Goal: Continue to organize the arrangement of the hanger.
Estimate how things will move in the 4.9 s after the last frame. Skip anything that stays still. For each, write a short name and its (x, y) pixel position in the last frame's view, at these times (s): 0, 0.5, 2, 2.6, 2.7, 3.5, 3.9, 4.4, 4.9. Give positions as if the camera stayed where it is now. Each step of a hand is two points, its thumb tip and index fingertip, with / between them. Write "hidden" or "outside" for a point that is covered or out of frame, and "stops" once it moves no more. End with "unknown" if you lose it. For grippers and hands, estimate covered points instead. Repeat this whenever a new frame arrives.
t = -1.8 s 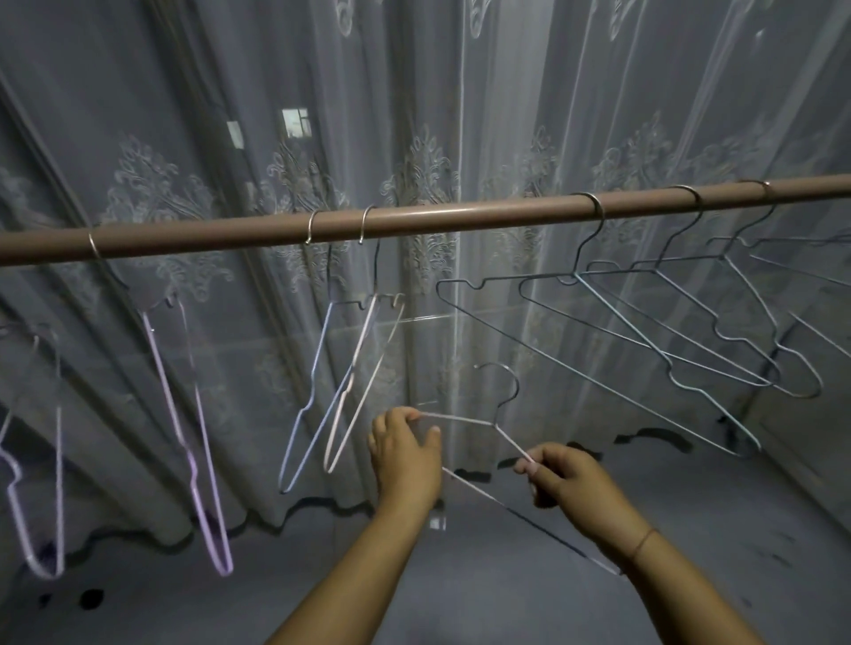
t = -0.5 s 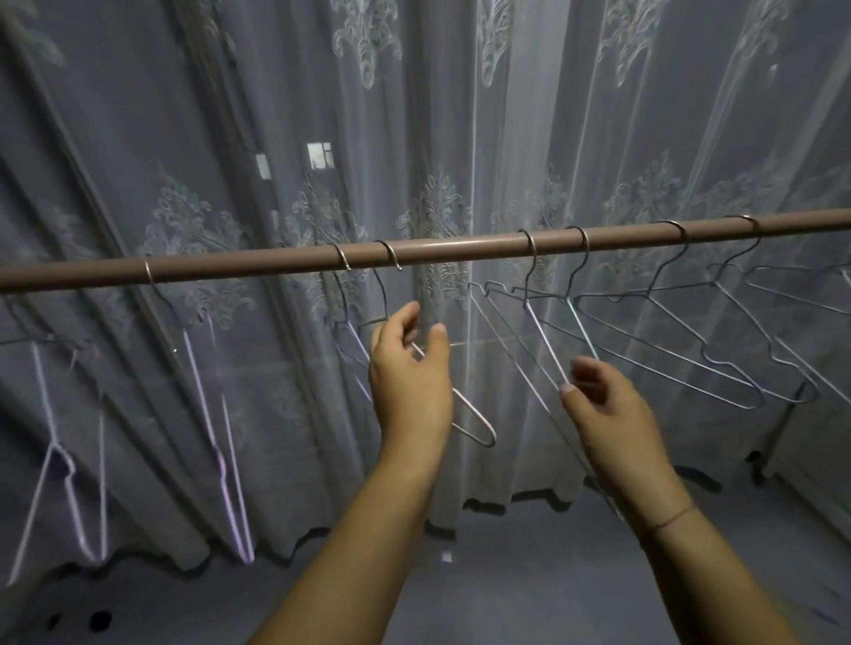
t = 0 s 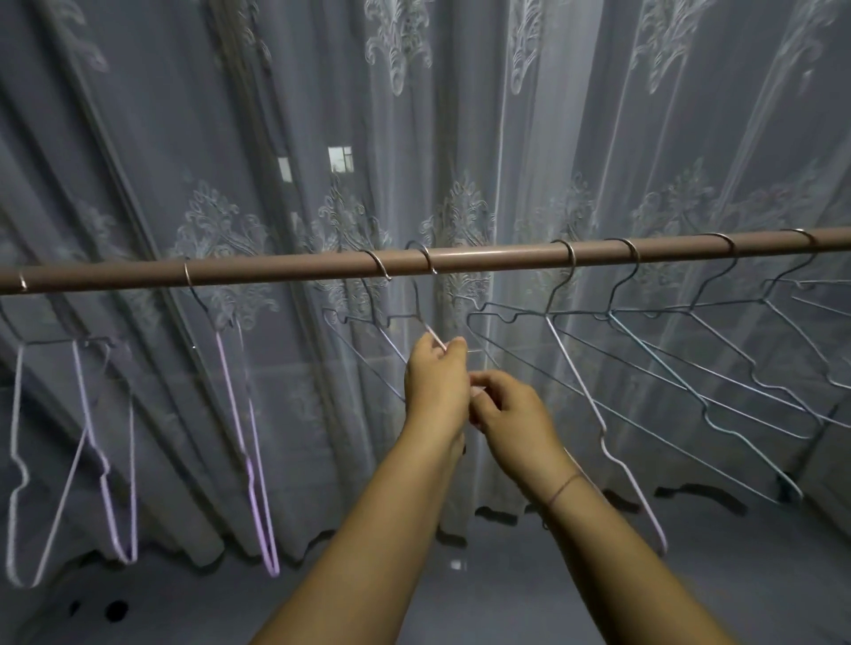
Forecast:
pale pink wire hanger: (449, 386) (476, 397) (519, 454) (540, 400) (534, 393) (541, 382) stops
periwinkle blue wire hanger: (379, 362) (379, 362) (379, 362) (379, 362) (379, 362) (379, 362) (379, 362) (296, 401) (334, 430)
left hand: (457, 339)/(461, 341) (482, 351)/(494, 348) (518, 405)/(523, 406) (539, 340)/(547, 341) (534, 332)/(542, 334) (362, 337)/(364, 318) (318, 355)/(334, 347) (347, 345)/(351, 342) (368, 388)/(378, 385)
right hand: (469, 385)/(455, 380) (500, 401)/(483, 396) (539, 431)/(512, 426) (557, 368)/(530, 356) (550, 360)/(524, 345) (481, 395)/(471, 354) (331, 398)/(349, 370) (336, 400)/(326, 376) (403, 388)/(402, 375)

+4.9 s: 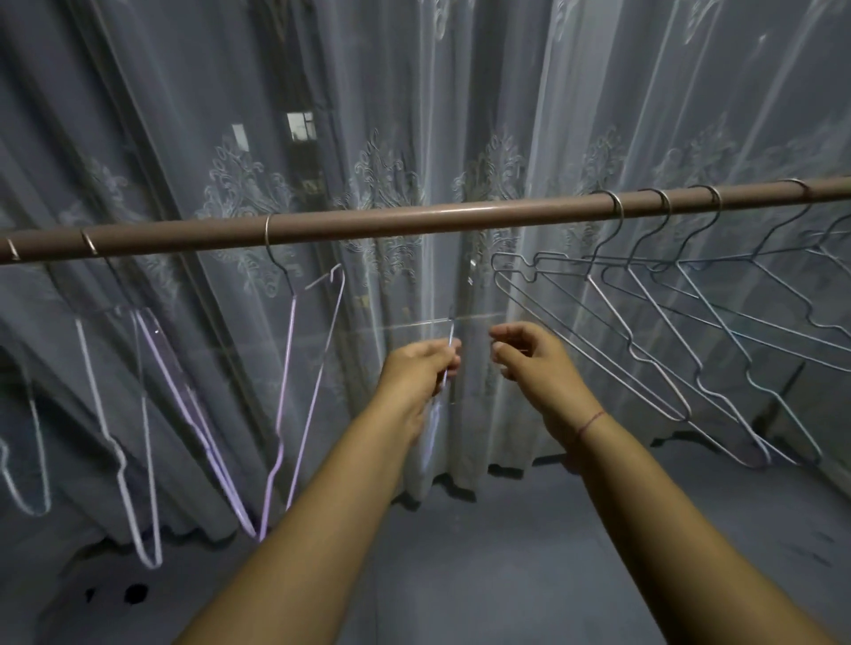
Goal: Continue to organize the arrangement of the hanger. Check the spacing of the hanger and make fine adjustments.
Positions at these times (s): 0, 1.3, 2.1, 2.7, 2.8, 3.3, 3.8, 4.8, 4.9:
periwinkle blue wire hanger: (441, 386) (509, 341) (485, 350) stops
purple wire hanger: (193, 412) (193, 412) (193, 412) (193, 412) (193, 412) (182, 409) (222, 432) (230, 498) (229, 488)
left hand: (456, 345)/(465, 342) (529, 290)/(539, 298) (439, 299)/(438, 284) (110, 339)/(100, 298) (127, 347)/(115, 306) (143, 341)/(165, 317) (204, 366)/(214, 352) (179, 443)/(175, 432) (176, 424)/(165, 424)
right hand: (494, 343)/(488, 332) (546, 321)/(515, 317) (548, 328)/(546, 282) (133, 422)/(137, 358) (98, 416)/(134, 358) (148, 404)/(123, 386) (198, 390)/(192, 376) (240, 460)/(228, 473) (242, 458)/(223, 473)

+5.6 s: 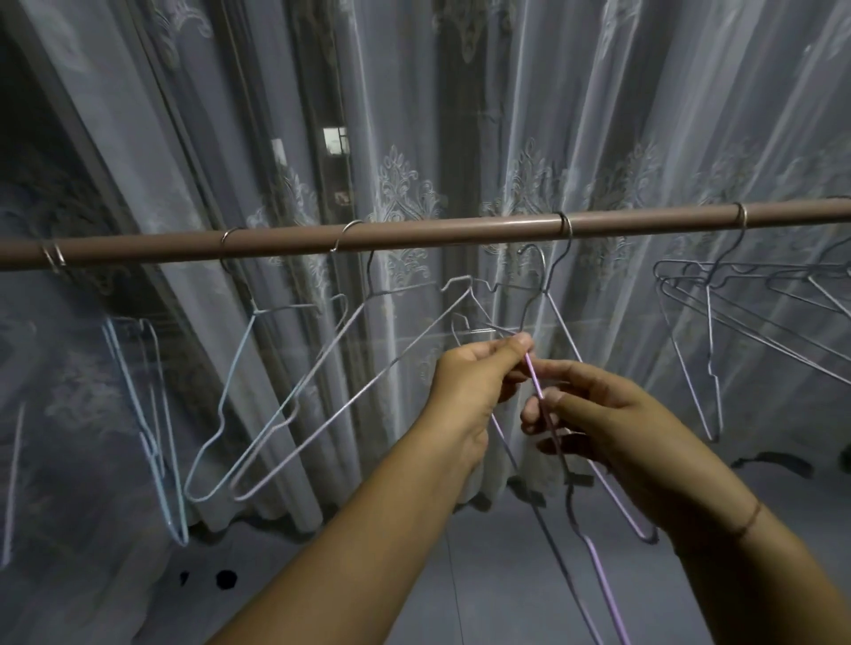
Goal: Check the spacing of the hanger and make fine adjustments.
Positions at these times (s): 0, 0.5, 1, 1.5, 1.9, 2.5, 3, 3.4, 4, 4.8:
purple wire hanger: (545, 465) (531, 417) (512, 366) stops
pinkish white wire hanger: (352, 372) (352, 372) (352, 372) (314, 425) (312, 391) (336, 462) (395, 484) (429, 480) (404, 396) (377, 393)
light teal wire hanger: (149, 419) (149, 419) (149, 419) (149, 419) (149, 419) (149, 419) (149, 419) (149, 419) (149, 419) (109, 427)
left hand: (528, 335)/(536, 343) (509, 292)/(520, 304) (356, 266)/(370, 255) (340, 326)/(355, 325) (367, 307)/(370, 312) (376, 414)/(396, 420) (385, 429)/(391, 427) (436, 409)/(446, 425) (402, 295)/(411, 302) (116, 324)/(135, 306)
right hand: (537, 389)/(507, 367) (516, 346)/(490, 327) (511, 355)/(515, 313) (329, 402)/(338, 374) (353, 358)/(337, 348) (412, 403)/(420, 373) (428, 449)/(427, 457) (440, 430)/(423, 438) (409, 335)/(377, 319) (296, 361)/(296, 307)

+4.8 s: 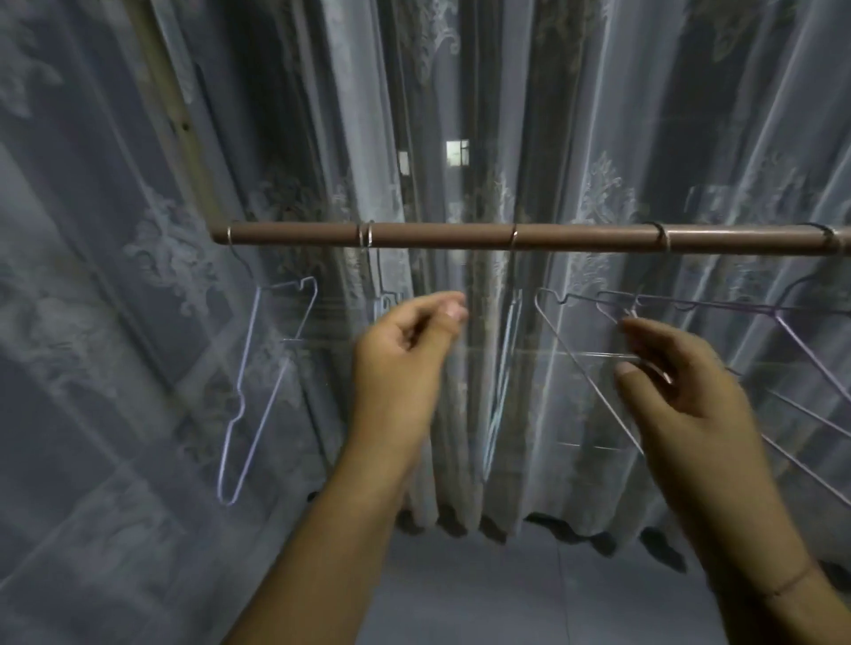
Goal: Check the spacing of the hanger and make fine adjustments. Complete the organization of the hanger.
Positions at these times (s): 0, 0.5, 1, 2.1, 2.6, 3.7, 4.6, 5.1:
light teal wire hanger: (372, 393) (375, 393) (393, 382) (441, 503) (404, 455) (454, 488) (433, 476) (424, 418)
lavender wire hanger: (361, 365) (361, 365) (305, 351) (217, 347) stops
left hand: (456, 302)/(469, 288) (369, 330)/(381, 335) (327, 323)/(331, 328) (425, 404)/(435, 401) (405, 435)/(417, 432) (460, 393)/(469, 378) (448, 393)/(453, 377) (443, 329)/(446, 313)
right hand: (616, 360)/(620, 305) (356, 339)/(362, 337) (391, 333)/(383, 334) (424, 436)/(414, 440) (448, 441)/(454, 404) (457, 439)/(440, 409) (442, 432)/(417, 406) (436, 368)/(413, 343)

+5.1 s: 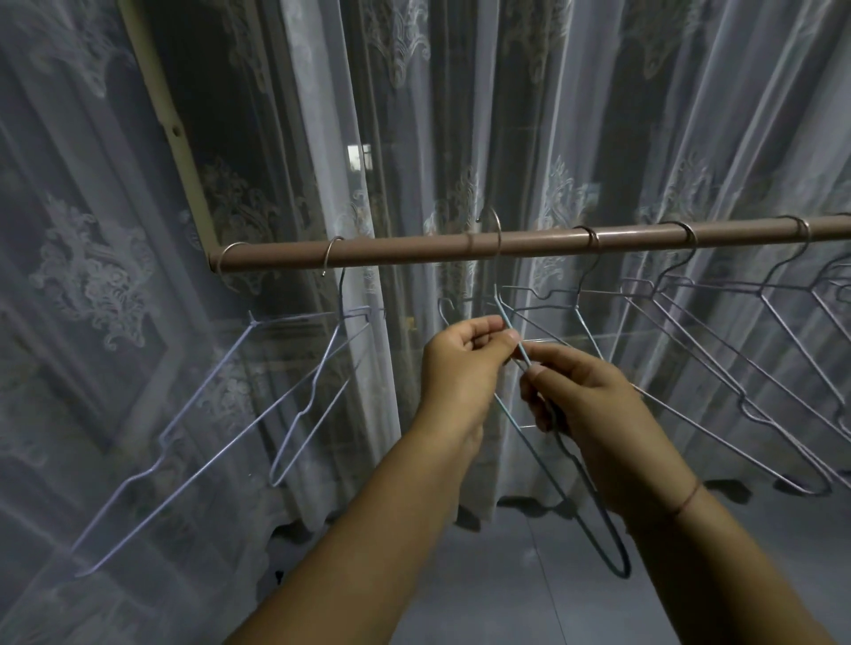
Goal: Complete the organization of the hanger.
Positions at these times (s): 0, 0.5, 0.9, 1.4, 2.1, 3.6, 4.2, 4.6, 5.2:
light teal wire hanger: (532, 419) (500, 389) stops
lavender wire hanger: (323, 379) (323, 379) (353, 382) (373, 349) (392, 447) (422, 389) (400, 376) (375, 369) (375, 368)
violet wire hanger: (233, 406) (233, 406) (233, 406) (233, 406) (233, 406) (233, 406) (233, 406) (240, 411) (251, 401)
left hand: (516, 330)/(512, 314) (460, 321)/(460, 293) (367, 345)/(371, 342) (382, 297)/(389, 300) (358, 428)/(375, 427) (410, 331)/(422, 332) (224, 353)/(214, 341) (244, 374)/(266, 363) (247, 375)/(266, 363)
right hand: (527, 369)/(503, 347) (530, 375)/(527, 340) (355, 389)/(354, 387) (370, 339)/(365, 340) (420, 420)/(417, 403) (420, 368)/(403, 363) (394, 363)/(399, 337) (390, 344)/(380, 334) (369, 331)/(390, 312)

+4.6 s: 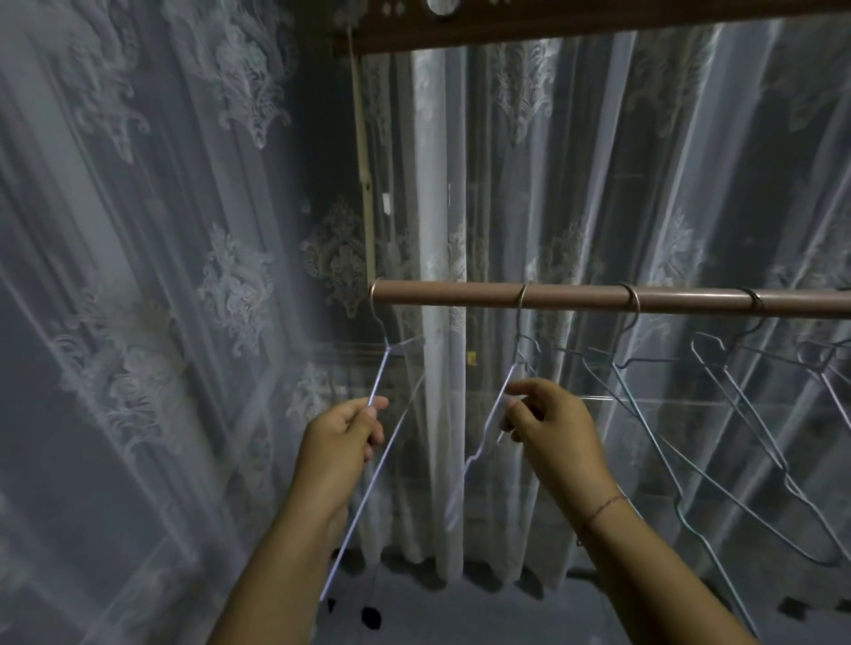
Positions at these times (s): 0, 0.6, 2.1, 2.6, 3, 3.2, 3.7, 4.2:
light teal wire hanger: (645, 465) (645, 465) (630, 418) (614, 446) (613, 442) (617, 451) (648, 462) (648, 462)
lavender wire hanger: (492, 419) (491, 418) (488, 439) (464, 430) (479, 442) (470, 428) stops
violet wire hanger: (368, 446) (377, 436) (377, 426) (377, 426) (377, 426) (377, 426) (377, 426) hidden
left hand: (366, 407)/(386, 399) (369, 408)/(386, 398) (504, 396)/(518, 412) (472, 394)/(490, 394) (490, 399)/(505, 401) (503, 395)/(461, 359) (734, 403)/(712, 368) outside
right hand: (510, 395)/(499, 384) (491, 380)/(510, 362) (617, 386)/(637, 361) (623, 394)/(618, 401) (629, 395)/(622, 397) (655, 398)/(649, 394) outside outside

